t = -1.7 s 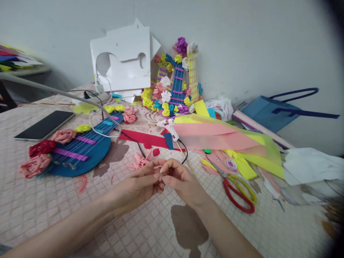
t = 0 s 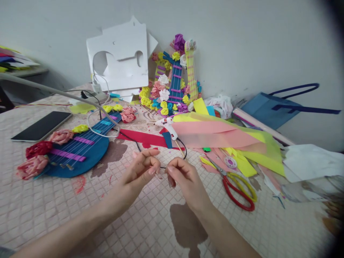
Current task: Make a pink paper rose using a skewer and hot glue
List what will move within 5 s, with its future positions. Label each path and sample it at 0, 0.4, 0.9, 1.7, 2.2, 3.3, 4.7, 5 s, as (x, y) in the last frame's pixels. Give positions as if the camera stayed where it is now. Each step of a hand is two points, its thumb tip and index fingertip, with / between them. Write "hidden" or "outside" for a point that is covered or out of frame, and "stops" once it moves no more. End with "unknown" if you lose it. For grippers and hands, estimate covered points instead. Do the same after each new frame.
pink paper rose: (139, 164) (139, 164) (139, 164) (136, 163) (162, 187) (151, 183) stops
left hand: (154, 167)/(159, 156) (138, 153)/(141, 148) (131, 168)/(131, 164) (128, 158)/(129, 164) (155, 176)/(153, 183) (146, 172)/(149, 170) (172, 150)/(177, 137) (163, 143)/(163, 147)
right hand: (169, 165)/(170, 178) (169, 163)/(167, 166) (168, 166)/(165, 166) (185, 154)/(183, 156) (192, 162)/(190, 163) (165, 156)/(153, 157) (175, 143)/(173, 145) (177, 143)/(176, 143)

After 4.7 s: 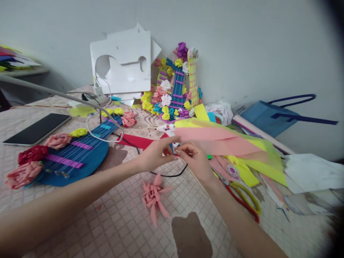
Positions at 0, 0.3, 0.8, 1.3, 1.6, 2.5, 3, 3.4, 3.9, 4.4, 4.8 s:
left hand: (176, 158)/(181, 144) (166, 151)/(166, 155) (148, 138)/(148, 142) (152, 142)/(152, 144) (164, 145)/(167, 142) (163, 148)/(164, 151) (161, 145)/(167, 146) (159, 142)/(163, 143) (167, 155)/(166, 153) (169, 154)/(168, 160) (165, 150)/(163, 159)
right hand: (179, 151)/(177, 153) (180, 150)/(179, 151) (159, 141)/(149, 134) (171, 149)/(169, 153) (183, 148)/(173, 154) (172, 151)/(169, 148) (169, 156)/(166, 156) (188, 144)/(187, 154) (177, 147)/(178, 158) (173, 151)/(170, 157) (171, 154)/(164, 149)

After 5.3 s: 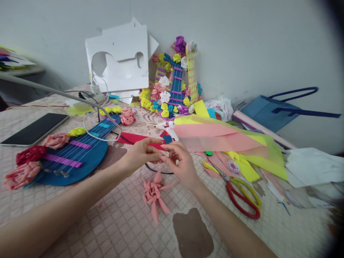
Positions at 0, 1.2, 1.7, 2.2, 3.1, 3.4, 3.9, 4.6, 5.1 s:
wooden skewer: (182, 155) (182, 155) (182, 155) (187, 160) (195, 170) (189, 172) (180, 169) (164, 182) (168, 186)
left hand: (165, 156)/(163, 145) (162, 150)/(163, 146) (151, 137)/(150, 142) (143, 138)/(145, 139) (145, 160)/(148, 157) (148, 159)/(147, 163) (142, 151)/(145, 152) (149, 170)/(150, 175) (148, 171)/(153, 171)
right hand: (164, 156)/(162, 148) (172, 147)/(168, 155) (186, 144)/(180, 148) (190, 166)/(193, 167) (199, 173)/(199, 177) (189, 174)/(188, 177) (179, 178)/(181, 176) (170, 186)/(174, 191) (173, 192)/(177, 194)

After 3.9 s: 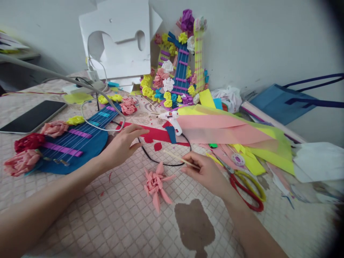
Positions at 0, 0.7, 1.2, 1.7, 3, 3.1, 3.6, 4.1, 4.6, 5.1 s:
pink paper rose: (154, 182) (154, 182) (154, 182) (154, 182) (154, 182) (158, 184) (167, 164) stops
wooden skewer: (183, 161) (166, 173) (170, 177) (182, 147) (172, 173) (169, 177) (174, 168) (182, 163) (176, 171) (175, 169)
left hand: (143, 141)/(146, 142) (151, 160)/(151, 166) (150, 161)/(155, 162) (154, 158)/(155, 161) (152, 165)/(157, 164) (154, 165)/(155, 167) (152, 152)/(154, 150) (155, 178)/(150, 177) (152, 168)/(146, 170) (152, 169)/(146, 172)
right hand: (182, 169)/(184, 168) (172, 177)/(176, 182) (176, 183)/(180, 185) (184, 151)/(185, 152) (175, 181)/(180, 182) (175, 183)/(179, 186) (176, 172)/(182, 179) (179, 171)/(185, 176) (178, 175)/(181, 182) (183, 173)/(181, 177)

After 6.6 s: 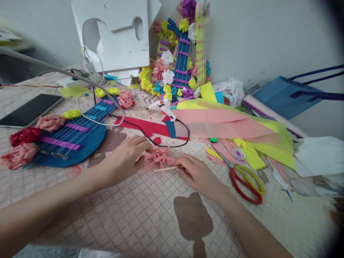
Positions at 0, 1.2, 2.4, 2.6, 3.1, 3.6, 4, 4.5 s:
pink paper rose: (157, 156) (160, 156) (160, 158) (161, 158) (160, 161) (159, 161) stops
wooden skewer: (169, 168) (204, 174) stops
left hand: (143, 155)/(151, 156) (159, 173)/(155, 177) (162, 173)/(157, 177) (163, 173)/(159, 176) (160, 180)/(161, 178) (157, 175)/(158, 176) (156, 176)/(155, 178) (157, 175)/(158, 176)
right hand: (180, 168)/(176, 171) (167, 177)/(163, 177) (165, 174)/(165, 176) (165, 174)/(164, 176) (164, 176)/(163, 176) (164, 176)/(162, 178) (164, 176)/(161, 175) (165, 177)/(163, 179)

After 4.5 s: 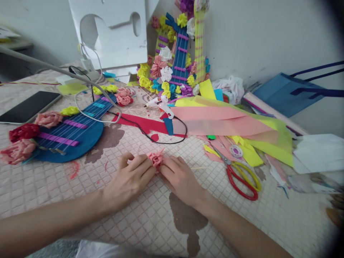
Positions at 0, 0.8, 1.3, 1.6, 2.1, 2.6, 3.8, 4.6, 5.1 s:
pink paper rose: (156, 160) (157, 161) (158, 161) (157, 161) (157, 161) (156, 163) (150, 165) stops
wooden skewer: (197, 168) (197, 168) (197, 168) (197, 168) (197, 168) (192, 170) (180, 139) stops
white hot glue gun: (161, 102) (161, 102) (161, 102) (161, 102) (161, 102) (161, 102) (163, 100) (181, 166) (178, 173)
left hand: (153, 171)/(154, 172) (150, 170)/(152, 170) (152, 169)/(154, 167) (153, 169)/(153, 168) (152, 170)/(153, 170) (147, 168)/(150, 168) (139, 170)/(146, 174) stops
right hand: (161, 173)/(159, 175) (161, 172)/(159, 172) (163, 170)/(159, 170) (163, 170)/(160, 170) (164, 174)/(161, 169) (203, 173)/(202, 176) (162, 109)/(167, 112) (186, 174)/(184, 172) (185, 175)/(186, 177)

